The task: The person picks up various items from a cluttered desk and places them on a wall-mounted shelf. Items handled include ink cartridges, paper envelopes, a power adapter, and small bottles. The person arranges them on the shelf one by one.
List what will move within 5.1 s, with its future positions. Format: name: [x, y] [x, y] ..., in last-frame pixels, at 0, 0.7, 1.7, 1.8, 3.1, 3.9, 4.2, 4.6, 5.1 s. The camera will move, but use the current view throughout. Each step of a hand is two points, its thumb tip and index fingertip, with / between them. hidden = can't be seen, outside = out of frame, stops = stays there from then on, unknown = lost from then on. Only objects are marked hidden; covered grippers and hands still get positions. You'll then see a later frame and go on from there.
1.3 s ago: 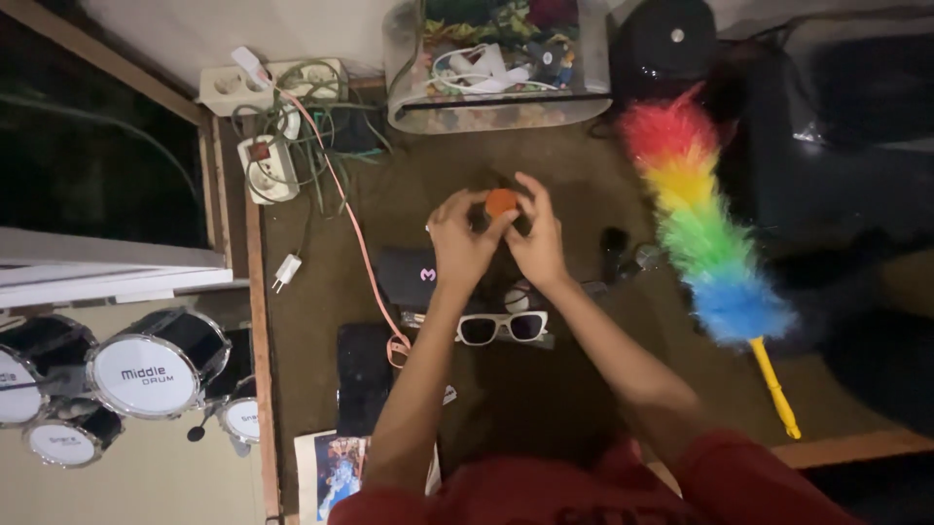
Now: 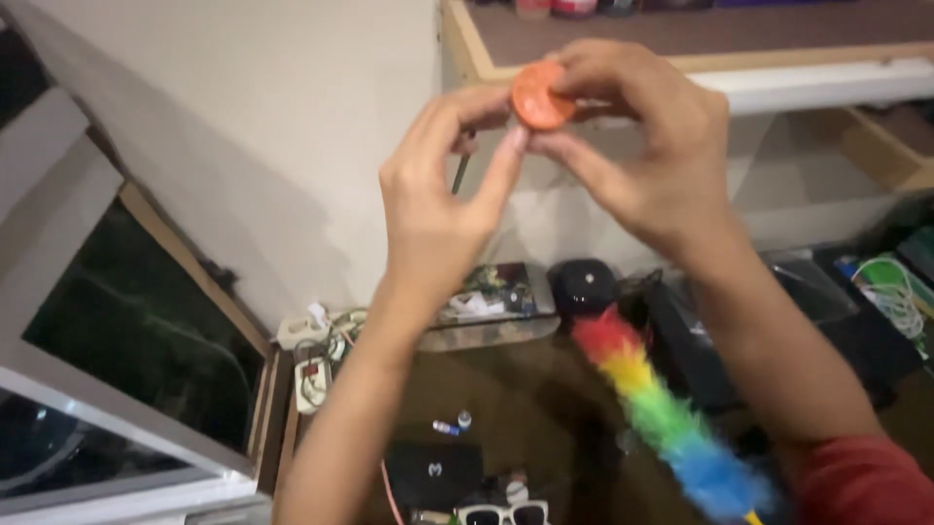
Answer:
small bottle with orange cap: [541, 96] outside outside stops
small blue bottle with white and grey cap: [464, 420] [464, 420] [464, 420] [464, 420] [481, 413] [500, 330] [532, 228] [520, 26] outside
left hand: [521, 134]/[520, 98] outside [451, 129]/[451, 121] [436, 197]/[422, 175] [468, 422]/[470, 409] [493, 353]/[487, 332] [521, 266]/[509, 229] [465, 67]/[478, 37] outside
right hand: [518, 138]/[555, 83] outside [537, 124]/[532, 114] [546, 212]/[537, 195] [476, 419]/[469, 402] [502, 342]/[510, 306] [537, 250]/[560, 205] [548, 18]/outside outside

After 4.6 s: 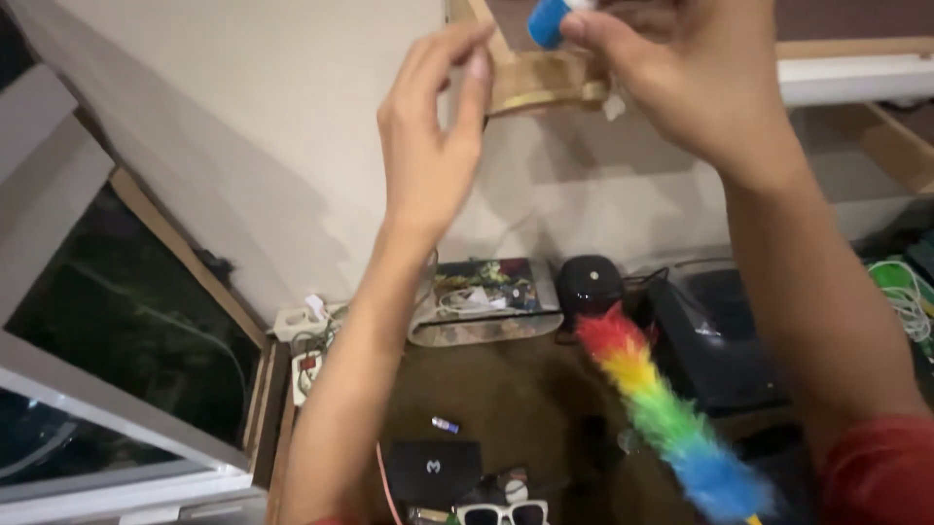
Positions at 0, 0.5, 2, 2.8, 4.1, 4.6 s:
small blue bottle with white and grey cap: [553, 16] outside hidden hidden hidden hidden
left hand: [479, 62]/[494, 28] outside [451, 28]/[455, 14] [500, 473]/[494, 449] outside outside
right hand: [573, 9]/outside outside unknown

